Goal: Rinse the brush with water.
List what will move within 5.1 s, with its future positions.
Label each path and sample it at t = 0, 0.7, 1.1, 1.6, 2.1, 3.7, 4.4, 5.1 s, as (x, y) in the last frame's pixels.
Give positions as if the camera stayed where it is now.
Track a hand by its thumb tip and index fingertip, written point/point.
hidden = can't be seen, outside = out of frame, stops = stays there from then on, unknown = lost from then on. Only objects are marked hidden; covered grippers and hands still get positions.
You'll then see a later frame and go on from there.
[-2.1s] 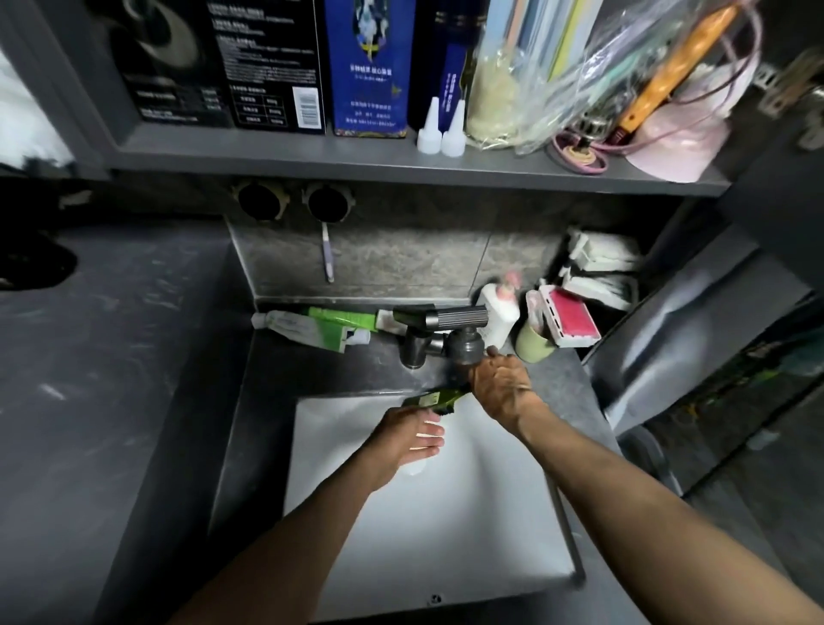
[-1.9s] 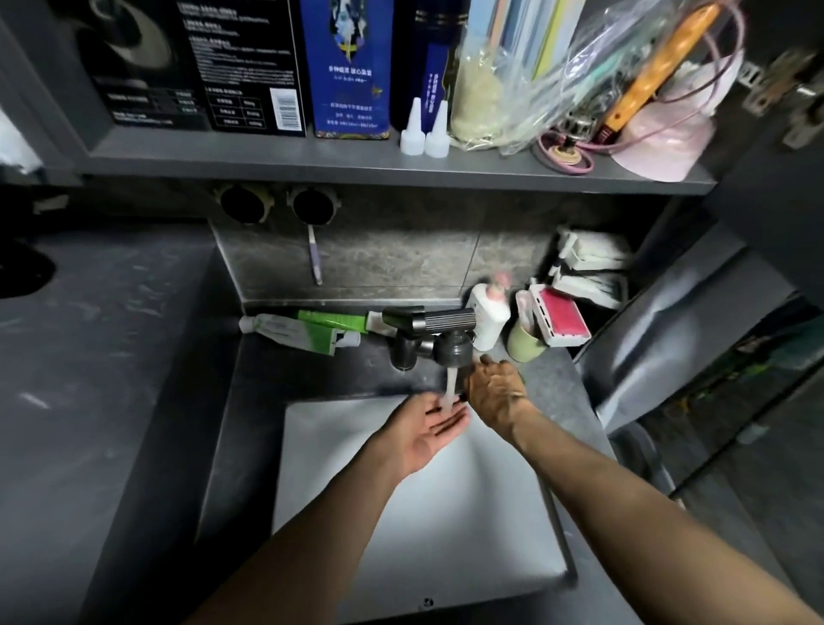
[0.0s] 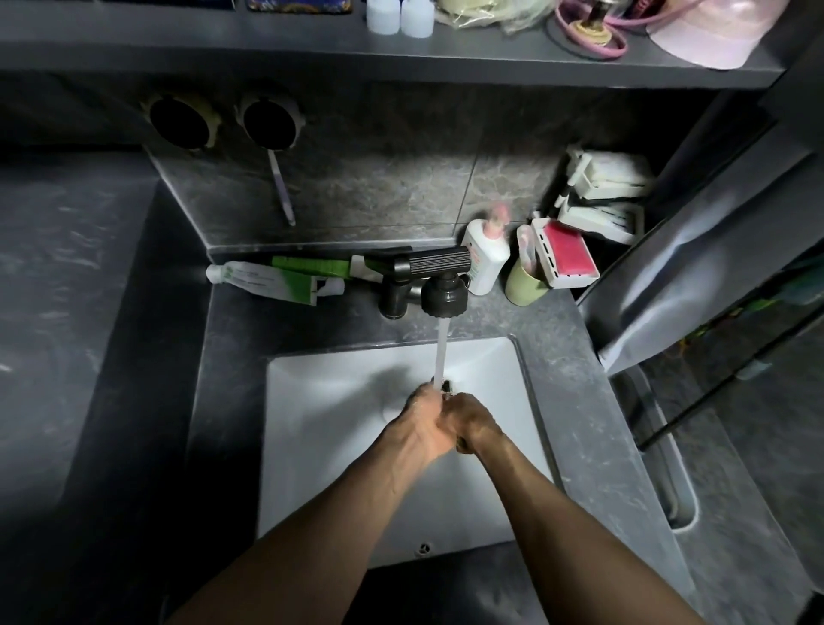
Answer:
green scrub brush: (447, 390) (441, 405) (470, 362) (443, 373) (406, 474) (469, 353) (468, 367) (452, 331)
black faucet lever: hidden hidden (474, 301) hidden hidden (473, 290) stops
left hand: (445, 390)/(459, 401) (440, 392)/(447, 394) (443, 395)/(453, 392) (373, 404)/(383, 412) (321, 451)/(316, 469) (424, 408)/(435, 413) (428, 407)/(438, 412) (441, 392)/(447, 393)
right hand: (445, 403)/(443, 402) (449, 419)/(449, 423) (474, 344)/(480, 318) (462, 359)/(456, 365) (428, 499)/(401, 472) (471, 332)/(465, 299) (475, 353)/(476, 341) (474, 287)/(475, 294)

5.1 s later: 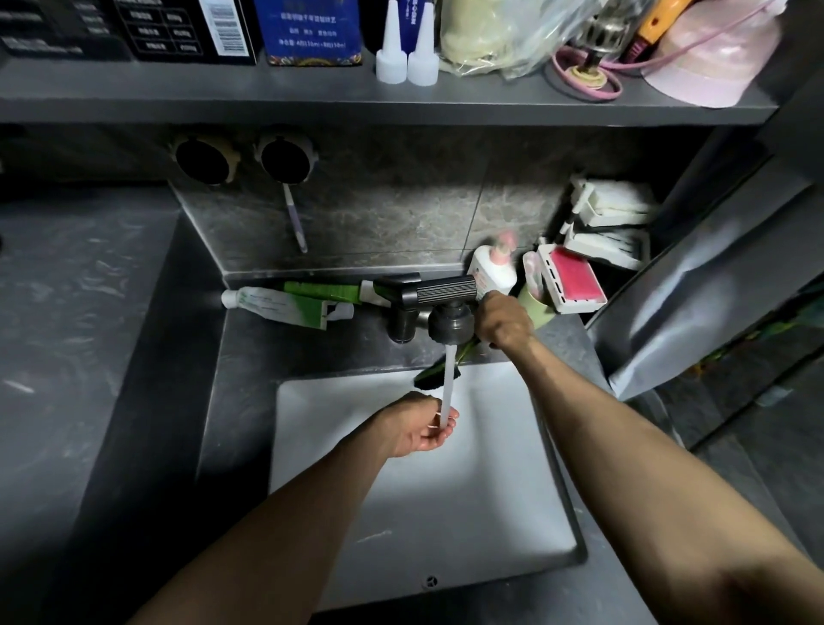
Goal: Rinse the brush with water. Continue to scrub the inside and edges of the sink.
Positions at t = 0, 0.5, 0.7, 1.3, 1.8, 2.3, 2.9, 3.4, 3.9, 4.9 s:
green scrub brush: (460, 356) (463, 354) (463, 354) (466, 355) (467, 356) (466, 360) (458, 421) (454, 482) (389, 441) (310, 431)
black faucet lever: (478, 309) hidden hidden hidden hidden (475, 314) (459, 306) (446, 299) stops
left hand: (449, 418)/(455, 419) (447, 407)/(460, 413) (442, 424)/(457, 423) (415, 450)/(412, 455) (420, 455)/(420, 458) (426, 450)/(426, 461) (351, 447)/(346, 453) (307, 466)/(303, 473) (304, 456)/(299, 471) (283, 458)/(249, 405)
right hand: (481, 313)/(482, 319) (485, 302)/(479, 301) (482, 292)/(478, 292) (479, 302)/(476, 279) (481, 310)/(478, 274) (482, 325)/(475, 321) (457, 399)/(480, 409) (463, 495)/(470, 504) (397, 448)/(402, 451) (316, 439)/(324, 452)

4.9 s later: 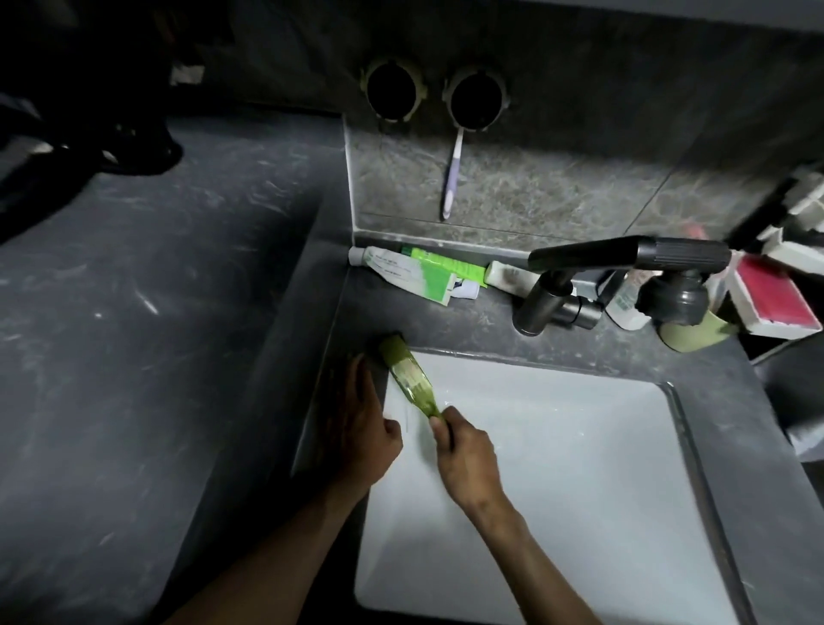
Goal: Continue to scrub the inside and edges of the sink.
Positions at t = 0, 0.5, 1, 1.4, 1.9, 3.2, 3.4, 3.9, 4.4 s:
green scrub brush: (427, 406) (426, 401) (463, 403) (494, 415) (539, 460) (494, 433) (460, 388) (470, 380) (470, 380)
left hand: (387, 430)/(364, 365) (391, 431)/(373, 361) (390, 425)/(376, 355) (406, 412)/(404, 335) (409, 406)/(407, 331) (417, 393)/(410, 328) (414, 384)/(411, 324) stops
right hand: (433, 416)/(439, 432) (432, 412)/(435, 413) (471, 416)/(469, 417) (499, 428)/(492, 436) (547, 465)/(552, 488) (508, 450)/(505, 443) (472, 403)/(468, 398) (482, 392)/(478, 389) (482, 389)/(479, 390)

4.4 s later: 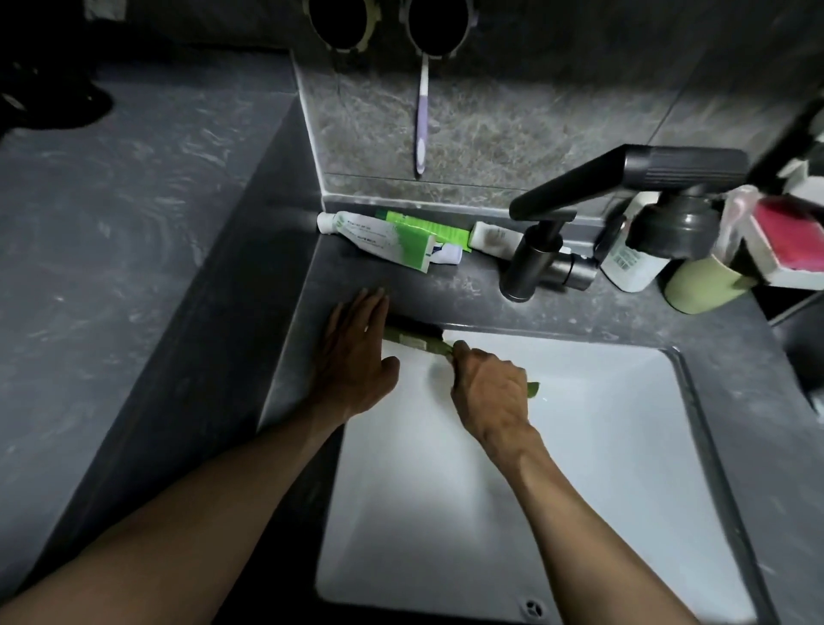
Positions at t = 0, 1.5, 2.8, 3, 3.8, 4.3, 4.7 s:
green scrub brush: (451, 352) (448, 365) (450, 371) (512, 411) (538, 439) (526, 395) (558, 383)
left hand: (388, 361)/(382, 294) (388, 353)/(383, 291) (390, 357)/(385, 295) (390, 356)/(382, 293) (403, 378)/(396, 305) (421, 391)/(454, 319) (468, 362)/(488, 299)
right hand: (464, 362)/(461, 363) (461, 368)/(461, 375) (462, 379)/(464, 383) (522, 414)/(522, 423) (540, 445)/(543, 466) (538, 398)/(527, 425) (563, 390)/(552, 423)

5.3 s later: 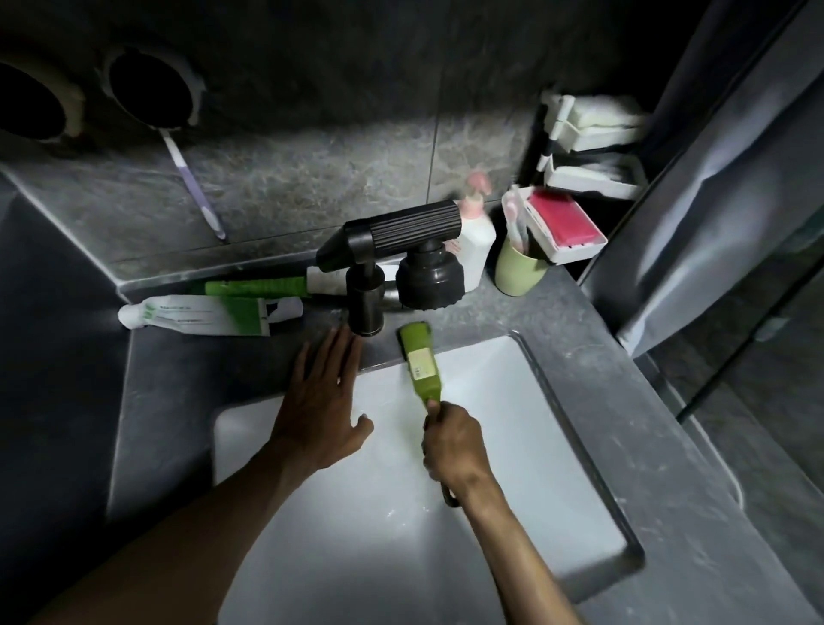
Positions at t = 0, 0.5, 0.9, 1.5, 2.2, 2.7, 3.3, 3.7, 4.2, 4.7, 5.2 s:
green scrub brush: (431, 399) (429, 464) (460, 448) (505, 406) (427, 401) (470, 375) (456, 455) (434, 445) (519, 420) (549, 421) (539, 388)
left hand: (368, 423)/(354, 341) (366, 426)/(354, 342) (359, 428)/(352, 343) (356, 429)/(353, 343) (356, 432)/(353, 346) (354, 430)/(353, 345) (352, 430)/(353, 345) (352, 429)/(352, 345) (413, 464)/(391, 374) (528, 613)/(503, 549) (527, 599)/(510, 568)
right hand: (433, 405)/(426, 430) (440, 466)/(434, 486) (468, 454)/(467, 464) (519, 420)/(513, 419) (435, 396)/(411, 403) (469, 376)/(456, 381) (456, 456)/(452, 460) (446, 454)/(436, 432) (542, 444)/(536, 391) (558, 444)/(555, 426) (546, 421)/(547, 399)

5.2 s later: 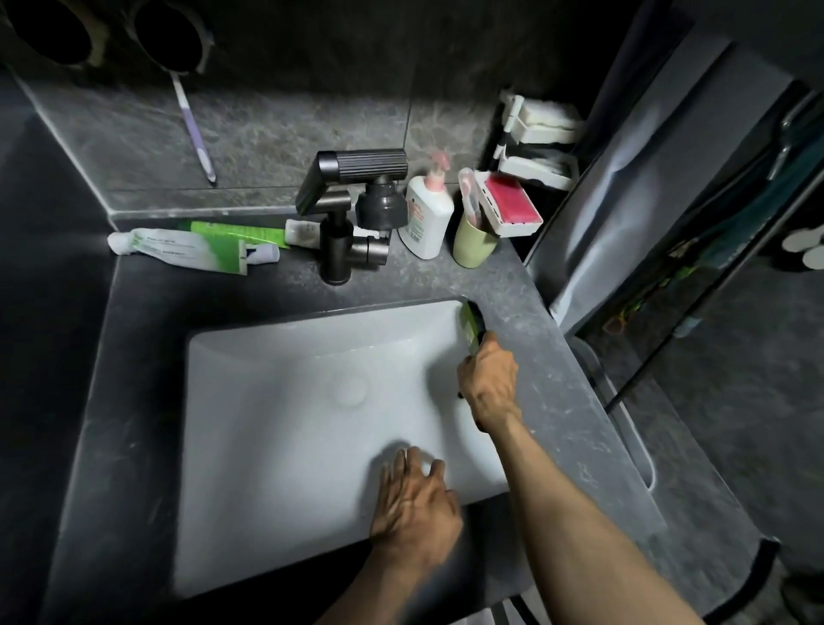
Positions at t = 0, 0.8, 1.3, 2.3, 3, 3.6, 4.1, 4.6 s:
green scrub brush: (476, 339) (489, 391) (429, 426) (501, 476) (516, 487) (355, 411) (369, 419) (404, 445)
left hand: (445, 501)/(437, 485) (443, 490)/(435, 467) (436, 410)/(437, 418) (517, 447)/(516, 436) (520, 471)/(538, 477) (351, 430)/(375, 380) (360, 430)/(379, 393) (391, 449)/(413, 422)
right hand: (478, 365)/(483, 350) (491, 413)/(494, 398) (486, 429)/(469, 428) (540, 385)/(508, 342) (537, 387)/(509, 344) (535, 385)/(508, 343) (527, 383)/(507, 345) (545, 494)/(542, 427)

